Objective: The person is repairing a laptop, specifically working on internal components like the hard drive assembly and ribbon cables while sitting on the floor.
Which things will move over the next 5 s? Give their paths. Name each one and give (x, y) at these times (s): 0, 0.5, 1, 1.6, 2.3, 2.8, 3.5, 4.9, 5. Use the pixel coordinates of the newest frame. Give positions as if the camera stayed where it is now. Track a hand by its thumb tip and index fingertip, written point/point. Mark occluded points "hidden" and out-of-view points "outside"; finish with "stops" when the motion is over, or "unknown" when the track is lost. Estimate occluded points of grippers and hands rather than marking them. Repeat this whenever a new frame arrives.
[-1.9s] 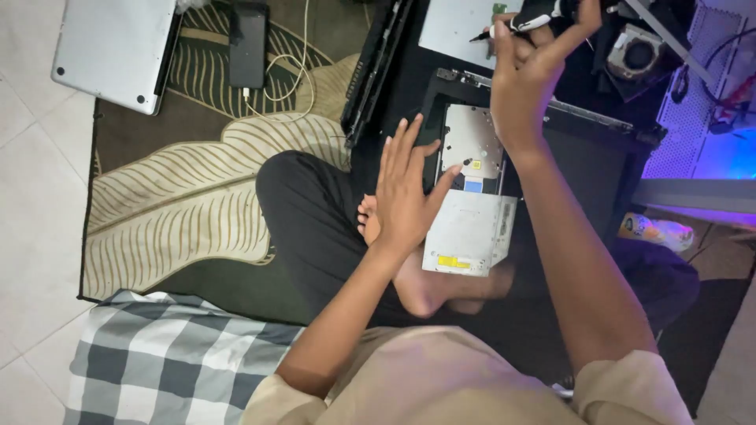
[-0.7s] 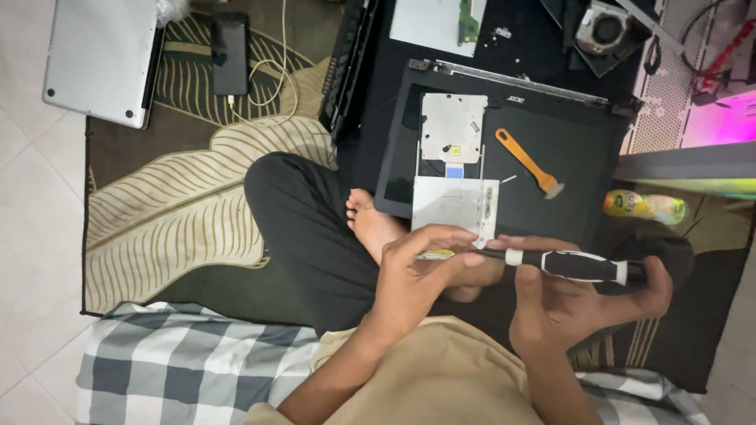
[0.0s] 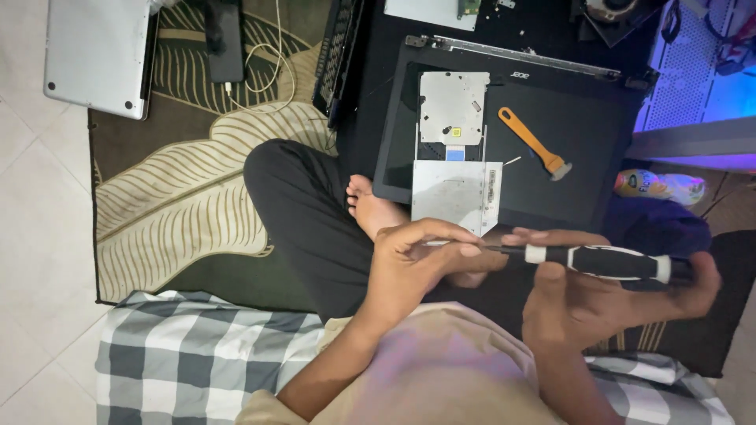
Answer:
black and white screwdriver: (600, 261) (589, 284) (561, 243) (469, 123) (450, 125) (448, 118) (450, 125) (442, 130) (450, 126)
left hand: (468, 255)/(470, 245) (471, 253)/(476, 248) (462, 243)/(466, 232) (454, 178)/(433, 111) (452, 180)/(429, 113) (446, 184)/(431, 116) (455, 179)/(430, 111) stops
right hand: (553, 255)/(675, 252) (536, 265)/(646, 295) (516, 251)/(634, 226) (451, 137)/(501, 95) (438, 141)/(470, 101) (437, 145)/(465, 92) (430, 146)/(463, 97) (442, 147)/(455, 111) (439, 145)/(468, 104)

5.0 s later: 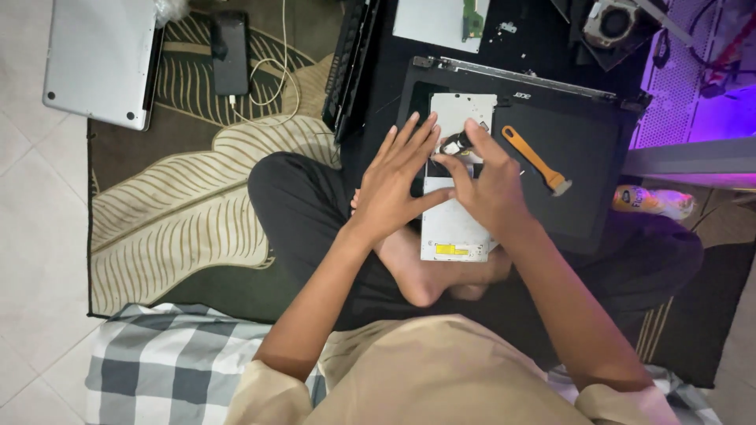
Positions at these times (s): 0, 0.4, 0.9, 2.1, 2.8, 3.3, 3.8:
black and white screwdriver: (456, 142) (447, 146) (458, 139) (457, 138) (456, 140) (504, 123) (569, 121)
left hand: (457, 194)/(437, 128) (455, 194)/(438, 128) (456, 194)/(437, 129) (453, 192)/(438, 127) (453, 192)/(437, 129) (455, 199)/(439, 130) (468, 260)/(470, 194)
right hand: (444, 160)/(474, 121) (443, 160)/(460, 125) (444, 154)/(481, 115) (432, 156)/(478, 118) (441, 152)/(477, 119) (474, 143)/(542, 93) (565, 148)/(583, 117)

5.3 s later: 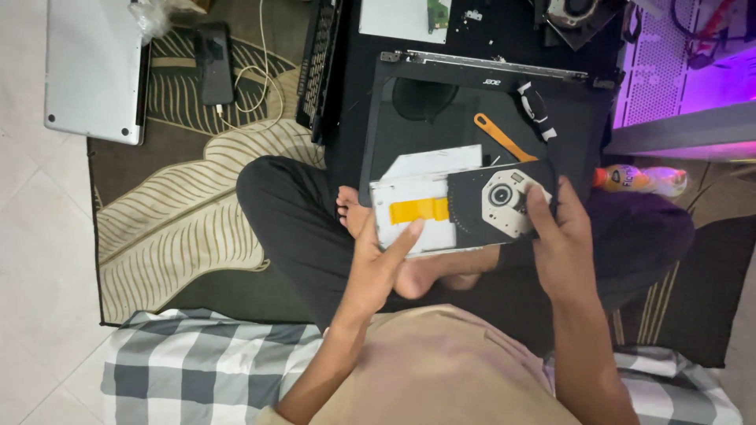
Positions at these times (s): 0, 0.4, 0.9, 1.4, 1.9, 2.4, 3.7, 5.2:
laptop optical drive with yellow ribbon cable: (461, 205) (465, 207) (459, 201) (419, 190) (442, 202) (432, 202) (394, 186) (424, 219)
left hand: (417, 229)/(403, 195) (432, 225)/(424, 192) (419, 212)/(411, 175) (346, 192)/(339, 169) (375, 178)/(377, 188) (357, 178)/(375, 193) (363, 178)/(366, 152) (398, 212)/(410, 189)
right hand: (541, 188)/(527, 181) (530, 196)/(510, 194) (530, 198)/(512, 236) (456, 260)/(437, 250) (457, 255)/(444, 259) (456, 269)/(441, 273) (452, 279)/(444, 287) outside

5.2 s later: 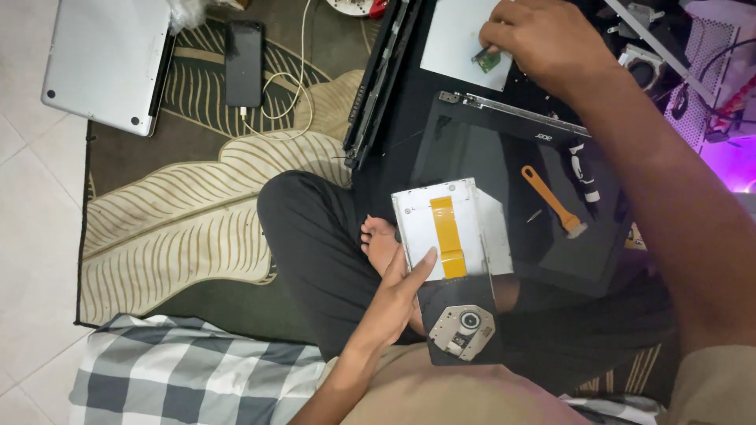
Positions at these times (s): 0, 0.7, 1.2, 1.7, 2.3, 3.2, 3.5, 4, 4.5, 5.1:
laptop optical drive with yellow ribbon cable: (452, 267) (479, 262) (485, 246) (484, 245) (486, 252) (505, 236) (496, 226) (489, 226) stops
small green circuit board: (487, 57) (516, 211) (501, 187) (490, 183) (487, 192) (464, 189) (446, 192) (439, 193) (437, 193) (436, 181)
left hand: (431, 259)/(440, 234) (460, 241)/(455, 198) (467, 229)/(461, 183) (467, 226)/(459, 182) (473, 208)/(469, 185) (459, 209)/(452, 173) (450, 209)/(443, 177) (447, 204)/(433, 179) (451, 215)/(431, 187) (428, 194)/(423, 200)
right hand: (502, 42)/(491, 41) (528, 215)/(527, 198) (514, 187)/(517, 174) (504, 174)/(508, 172) (505, 191)/(501, 180) (498, 192)/(498, 158) (482, 186)/(472, 156) (472, 185)/(455, 175) (468, 179)/(452, 168) (474, 184)/(472, 170)

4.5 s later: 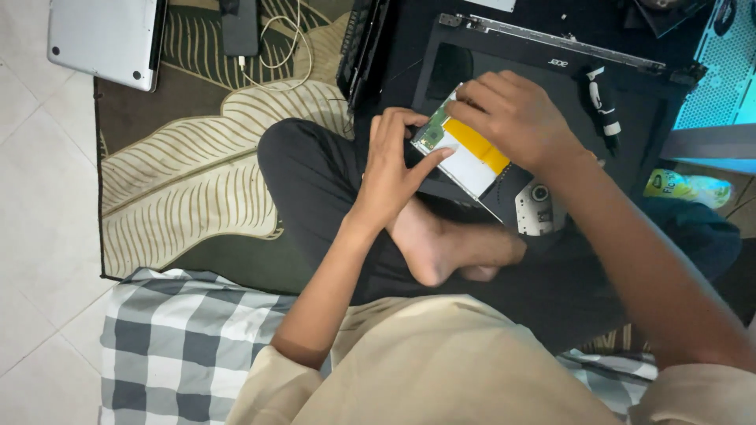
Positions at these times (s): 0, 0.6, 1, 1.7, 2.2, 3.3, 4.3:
small green circuit board: (433, 128) (429, 110) (432, 91) (436, 90) (442, 93) (439, 110) (439, 116)
left hand: (449, 152)/(428, 122) (423, 126)/(418, 134) (434, 109)/(420, 115) (435, 103)/(421, 113) (433, 108)/(428, 95) (427, 121)/(430, 103) (431, 125)/(429, 116)
right hand: (470, 115)/(452, 102) (473, 115)/(470, 99) (452, 129)/(448, 128) (451, 131)/(448, 130) (448, 123)/(443, 125) (456, 122)/(483, 91) (455, 119)/(486, 89)

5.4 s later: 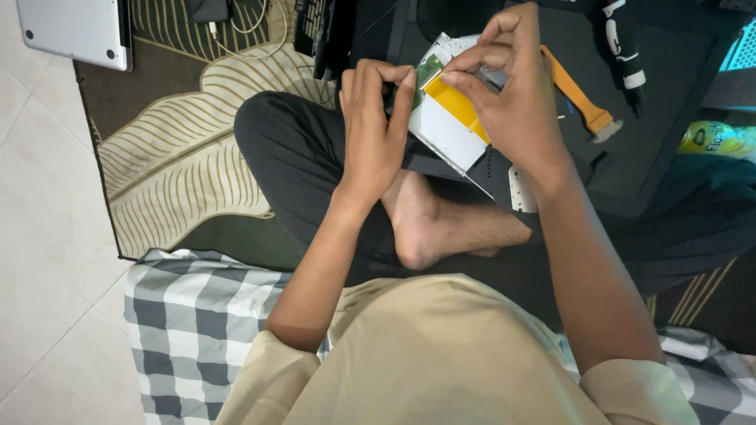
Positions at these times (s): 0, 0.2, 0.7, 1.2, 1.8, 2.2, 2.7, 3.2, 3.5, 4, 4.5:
left hand: (413, 84)/(409, 74) (415, 83)/(410, 73) (420, 89)/(419, 71) (413, 79)/(415, 69) (417, 79)/(420, 65) (416, 71)/(418, 60) (415, 73)/(418, 59) (416, 74)/(418, 60) stops
right hand: (445, 73)/(486, 38) (442, 74)/(488, 38) (445, 72)/(491, 42) (447, 73)/(491, 39) (451, 70)/(491, 41) (451, 71)/(488, 40) (451, 71)/(488, 38) (448, 69)/(488, 33) (447, 70)/(485, 42) (451, 71)/(480, 35) (453, 87)/(459, 65)

